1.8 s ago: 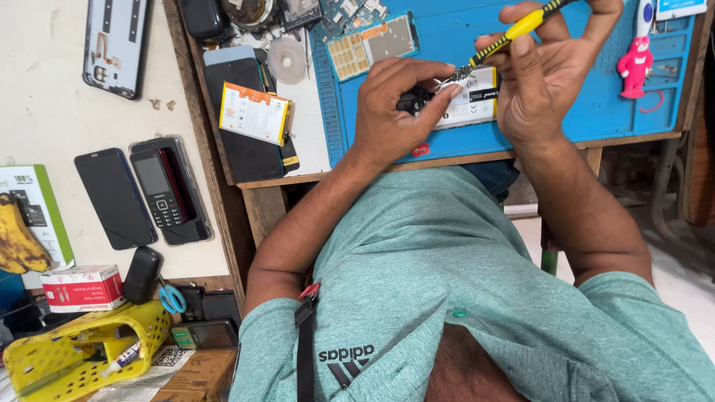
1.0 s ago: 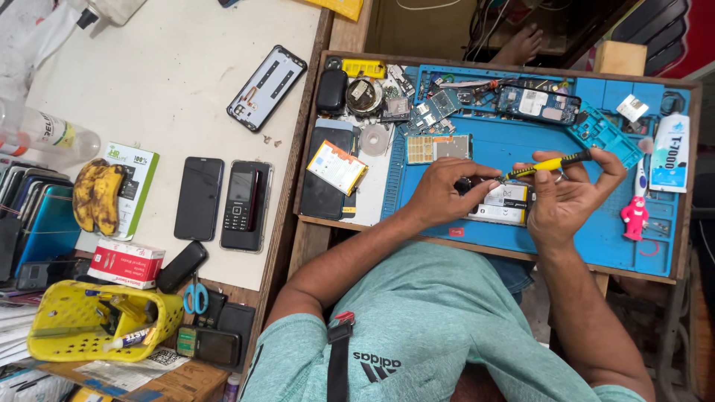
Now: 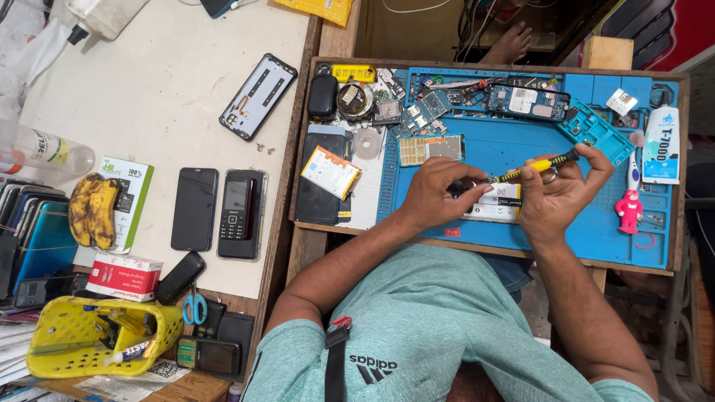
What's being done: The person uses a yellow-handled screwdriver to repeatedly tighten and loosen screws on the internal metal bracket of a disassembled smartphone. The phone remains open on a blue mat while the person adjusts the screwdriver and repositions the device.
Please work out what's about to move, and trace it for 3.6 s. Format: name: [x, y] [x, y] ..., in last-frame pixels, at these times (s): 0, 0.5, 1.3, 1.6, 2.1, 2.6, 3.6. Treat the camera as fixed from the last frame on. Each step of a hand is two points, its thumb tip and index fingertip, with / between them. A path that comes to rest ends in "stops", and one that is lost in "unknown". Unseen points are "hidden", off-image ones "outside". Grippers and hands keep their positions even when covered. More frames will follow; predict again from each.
yellow and black screwdriver: [535, 168] [531, 167] [536, 167] [543, 170] [557, 177] [562, 169] [546, 169]
left hand: [488, 192]/[483, 180] [485, 184]/[483, 182] [481, 184]/[480, 178] [475, 182]/[476, 175] [478, 188]/[482, 182] [483, 193]/[485, 176] [477, 192]/[472, 187]
right hand: [525, 165]/[575, 152] [520, 166]/[570, 153] [526, 165]/[576, 154] [533, 162]/[585, 152] [545, 175]/[606, 165] [558, 166]/[615, 159] [530, 172]/[593, 159]

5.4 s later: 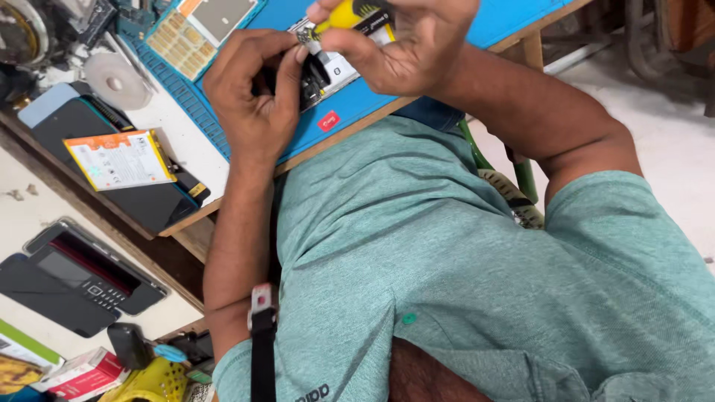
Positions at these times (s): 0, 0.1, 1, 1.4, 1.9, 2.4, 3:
yellow and black screwdriver: hidden [353, 23] [368, 1] outside outside outside outside
opened smartphone with exposed battery: [335, 58] [340, 61] [334, 60] [318, 62] stops
left hand: [301, 49]/[293, 48] [304, 53]/[299, 51] [306, 52]/[302, 42] [301, 53]/[299, 42] [300, 64]/[300, 48] [305, 62]/[303, 49] [309, 66]/[306, 50]

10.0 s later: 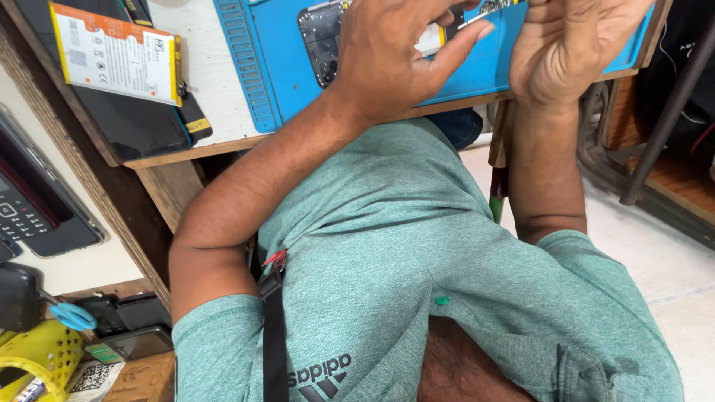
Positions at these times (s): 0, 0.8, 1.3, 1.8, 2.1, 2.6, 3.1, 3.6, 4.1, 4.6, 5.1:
yellow and black screwdriver: [516, 2] outside outside outside outside outside outside [563, 21] [523, 35] stops
opened smartphone with exposed battery: [383, 36] [379, 34] [385, 8] [380, 23] [381, 20] [384, 18] [385, 12] [380, 21] stops
left hand: [484, 33]/[463, 9] [474, 24]/outside outside [449, 16]/outside [451, 16]/[448, 1] [453, 14]/outside [463, 11]/outside [416, 70]/[428, 3] [420, 69]/[434, 8] stops
right hand: outside [549, 3]/outside outside outside outside [529, 7]/outside outside [511, 29]/outside [487, 47]/[587, 33] [479, 66]/[573, 32] [474, 71]/[562, 29]

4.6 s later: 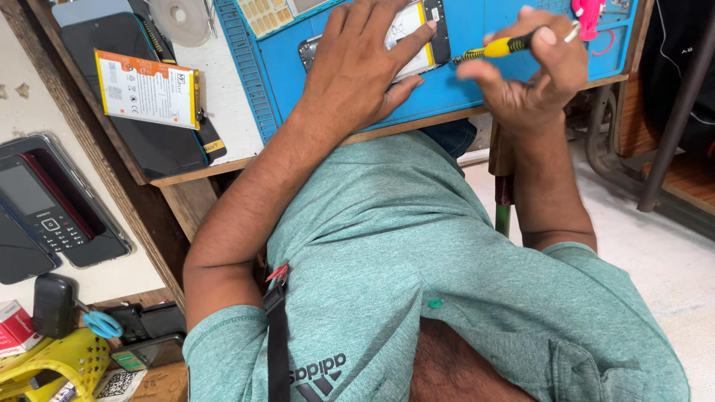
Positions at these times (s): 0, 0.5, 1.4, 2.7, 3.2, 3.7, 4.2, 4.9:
yellow and black screwdriver: [496, 48] [494, 49] [503, 35] [533, 30] [500, 26] [526, 17] outside outside
opened smartphone with exposed battery: [374, 44] [375, 46] [378, 46] [358, 54] stops
left hand: [413, 81]/[423, 29] [414, 83]/[425, 31] [418, 84]/[435, 23] [429, 66]/[426, 51] [445, 49]/[446, 42] [447, 73]/[453, 37] [450, 59]/[447, 37] [449, 48]/[444, 20]
right hand: [464, 78]/[539, 43] [459, 82]/[527, 40] [494, 28]/[566, 2] [523, 24]/[602, 13] [491, 34]/outside [516, 18]/outside [521, 6]/outside outside

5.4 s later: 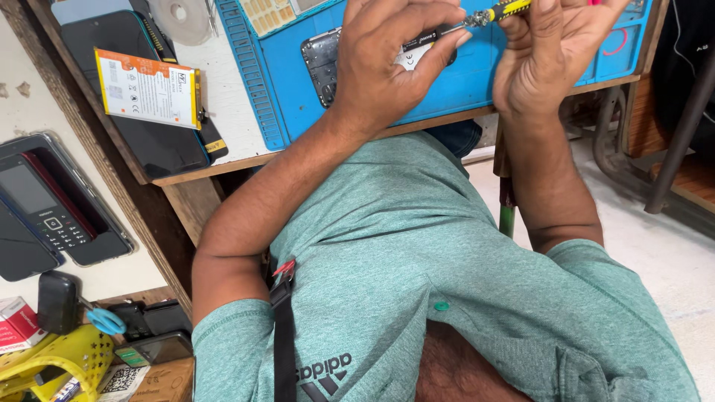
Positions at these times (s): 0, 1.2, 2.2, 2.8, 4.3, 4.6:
yellow and black screwdriver: [521, 4] [551, 11] [567, 11] [569, 11] [560, 38] [545, 40]
left hand: [463, 40]/[457, 17] [449, 30]/[452, 14] [434, 28]/[444, 14] [434, 30]/[443, 6] [444, 44]/[444, 27] [435, 44]/[441, 24]
right hand: outside [532, 26]/outside [540, 23]/outside [546, 24]/outside [534, 36]/[644, 34] [516, 42]/[612, 43]

